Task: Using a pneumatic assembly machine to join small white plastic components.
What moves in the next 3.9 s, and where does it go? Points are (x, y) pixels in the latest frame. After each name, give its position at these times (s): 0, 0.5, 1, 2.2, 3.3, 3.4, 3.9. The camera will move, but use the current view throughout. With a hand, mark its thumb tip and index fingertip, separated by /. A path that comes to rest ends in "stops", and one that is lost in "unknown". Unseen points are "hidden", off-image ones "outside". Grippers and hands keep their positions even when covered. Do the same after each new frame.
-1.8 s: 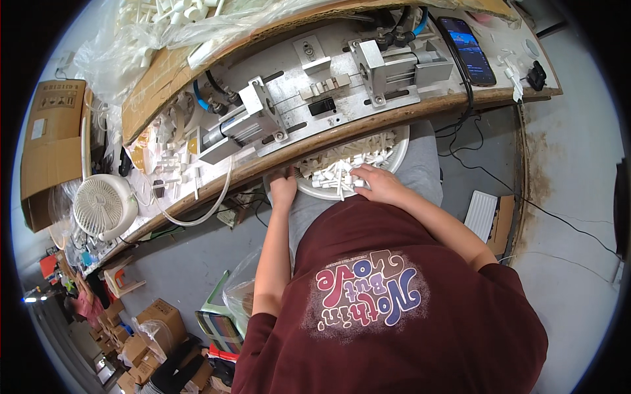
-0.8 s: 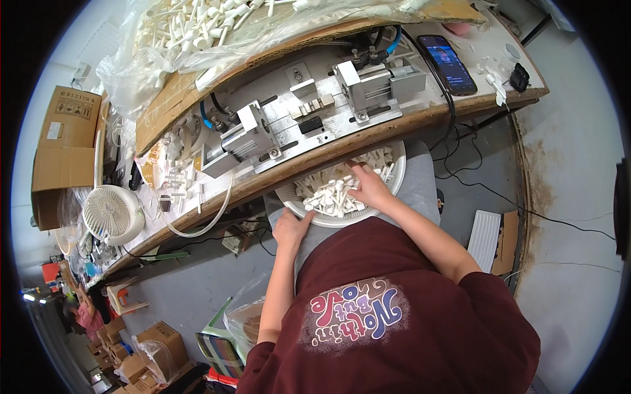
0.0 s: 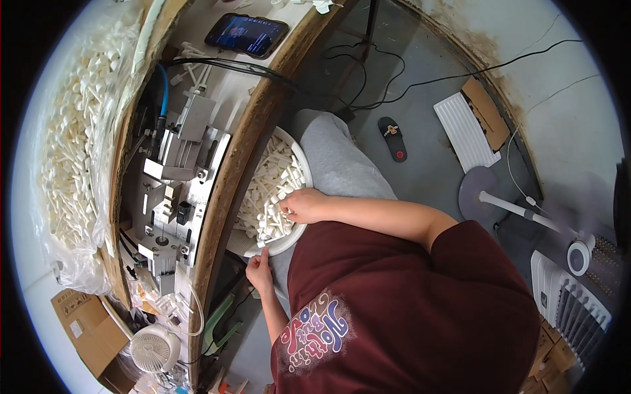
left hand: (263, 248)/(266, 262) (267, 248)/(270, 262) (267, 246)/(269, 261) (272, 244)/(275, 259) (254, 251)/(252, 250) (213, 262)/(208, 262) (101, 138)/(89, 134)
right hand: (290, 218)/(287, 213) (294, 217)/(291, 211) (293, 217)/(289, 210) (299, 215)/(297, 211) (284, 230)/(277, 223) (263, 242)/(254, 234) (225, 257)/(216, 252)

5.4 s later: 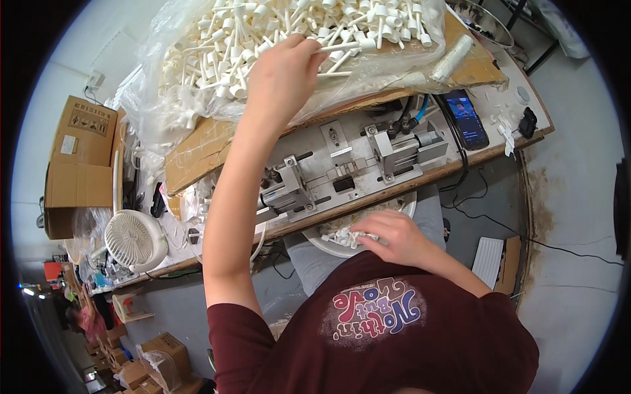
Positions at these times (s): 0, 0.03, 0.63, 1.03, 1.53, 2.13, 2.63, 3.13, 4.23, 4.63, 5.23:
white plastic stem with cap: (347, 45) (349, 45) (379, 204) (342, 176) (339, 169) (341, 180) hidden hidden hidden hidden hidden
white plastic stem with cap: hidden hidden (335, 179) (280, 174) (305, 190) (328, 201) (340, 173) (339, 172) hidden hidden hidden
white plastic stem with cap: hidden hidden (297, 71) (297, 71) (297, 71) (297, 71) (297, 71) (297, 71) (279, 73) (272, 77) hidden
white plastic stem with cap: (333, 75) (333, 75) (333, 75) (333, 75) (333, 75) (333, 75) (333, 75) (333, 75) (333, 75) (326, 72) (313, 68)
left hand: (321, 57)/(318, 52) (319, 57)/(317, 51) (318, 185)/(325, 169) (286, 202)/(289, 194) (327, 220)/(311, 185) (335, 229)/(329, 210) (351, 204)/(349, 190) (348, 205)/(347, 190) (364, 250)/(364, 218) (362, 247)/(364, 218) (355, 239)/(358, 216)
right hand: (362, 238)/(357, 230) (365, 233)/(359, 225) (383, 236)/(380, 208) (354, 210)/(350, 198) (353, 204)/(352, 196) (351, 216)/(353, 207) (371, 255)/(365, 241) (361, 228)/(364, 217) (307, 75)/(307, 78) (293, 76)/(292, 77) (308, 35)/(306, 28)

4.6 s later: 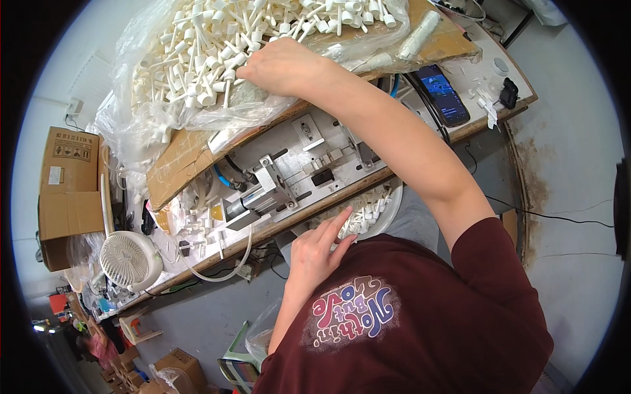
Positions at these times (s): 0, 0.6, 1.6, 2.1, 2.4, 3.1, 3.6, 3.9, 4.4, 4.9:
white plastic stem with cap: (240, 80) hidden (325, 178) (319, 165) (319, 165) hidden hidden hidden hidden hidden
white plastic stem with cap: (284, 69) (278, 65) (351, 154) (359, 147) (339, 164) (315, 164) (316, 164) (319, 169) hidden hidden
white plastic stem with cap: hidden hidden (307, 61) (307, 61) (307, 61) (307, 61) (307, 61) (307, 61) (297, 66) (264, 57)
left hand: (351, 238)/(348, 208) (341, 231)/(340, 207) (338, 201)/(330, 188) (334, 197)/(329, 182) (332, 196)/(327, 182) (346, 237)/(336, 223) (282, 76)/(271, 64) (330, 43)/(316, 30) (308, 68)/(297, 57) (277, 62)/(272, 45)
right hand: (260, 75)/(260, 77) (269, 32)/(267, 26) (362, 149)/(356, 138) (369, 163)/(357, 133) (352, 194)/(343, 175) (340, 194)/(331, 186) (341, 195)/(331, 186) (338, 201)/(333, 192) (355, 242)/(351, 229) (357, 203)/(357, 191)

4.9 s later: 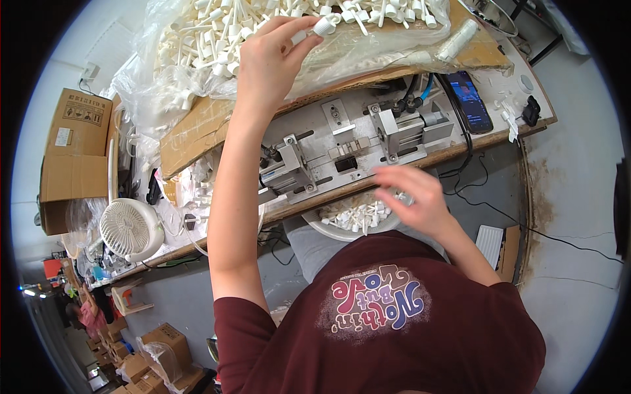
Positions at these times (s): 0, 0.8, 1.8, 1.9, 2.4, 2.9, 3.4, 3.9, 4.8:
white plastic stem with cap: (323, 27) (326, 188) (347, 167) (347, 166) (338, 146) (346, 151) hidden hidden hidden
white plastic stem with cap: hidden hidden (323, 204) (319, 204) (312, 200) (321, 187) (338, 150) (351, 154) (342, 150)
white plastic stem with cap: hidden hidden (304, 143) (303, 147) (299, 160) (313, 164) (342, 171) (312, 177) (322, 177)
left hand: (320, 40)/(317, 23) (359, 167)/(366, 146) (304, 171)/(288, 145) (302, 172)/(291, 150) (286, 170)/(286, 152) (306, 165)/(308, 154) (318, 179)/(334, 159) (332, 206)/(318, 180) (334, 204)/(328, 183)
right hand: (379, 194)/(381, 182) (497, 107)/(488, 94) (370, 189)/(369, 173) (368, 189)/(366, 173) (358, 182)/(356, 178) (349, 188)/(343, 176) (350, 190)/(345, 168) (363, 185)/(357, 170) (360, 183)/(357, 177)

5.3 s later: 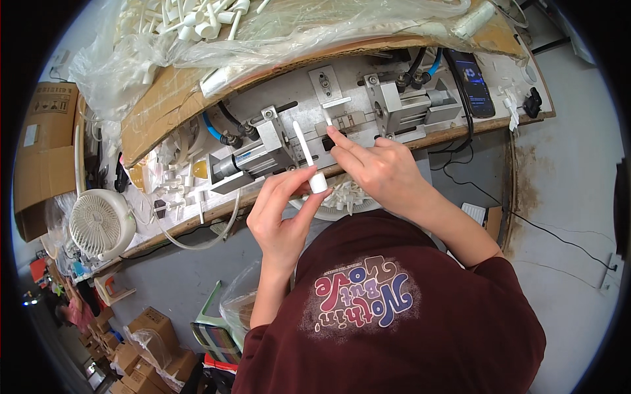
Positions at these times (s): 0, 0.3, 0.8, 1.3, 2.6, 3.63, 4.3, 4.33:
white plastic stem with cap: (330, 125) (330, 126) (330, 125) (348, 204) hidden hidden hidden hidden
white plastic stem with cap: (310, 160) (318, 157) (315, 157) (326, 155) (331, 131) stops
left hand: (322, 191)/(312, 168) (327, 191)/(320, 169) (324, 189)/(317, 168) (331, 181)/(328, 161) (340, 165)/(339, 149) stops
right hand: (354, 165)/(343, 153) (353, 164)/(354, 161) (349, 167)/(353, 162) (358, 221)/(352, 208) (364, 203)/(359, 191) (369, 199)/(364, 188) (366, 196)/(361, 182) (366, 196)/(361, 181)

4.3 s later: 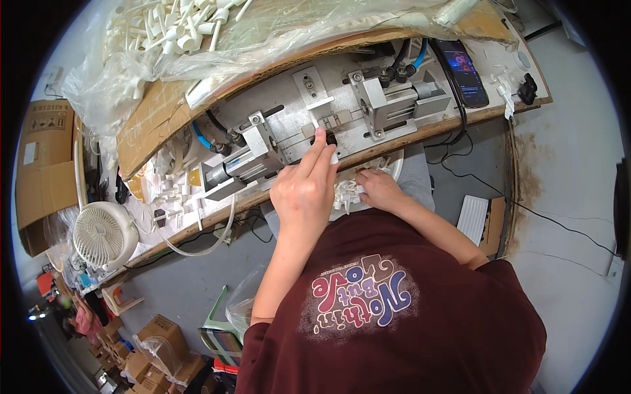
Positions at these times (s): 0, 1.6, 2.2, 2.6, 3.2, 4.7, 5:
left hand: (333, 165)/(330, 149) (346, 208)/(343, 182) (339, 213)/(337, 195) (341, 212)/(339, 195) (338, 213)/(337, 198) (343, 215)/(345, 202) (345, 210)/(349, 196)
right hand: (364, 194)/(358, 180) (492, 109)/(482, 103) (492, 79)/(494, 75) (480, 94)/(485, 87) (484, 91)/(486, 88) outside (430, 19)/outside

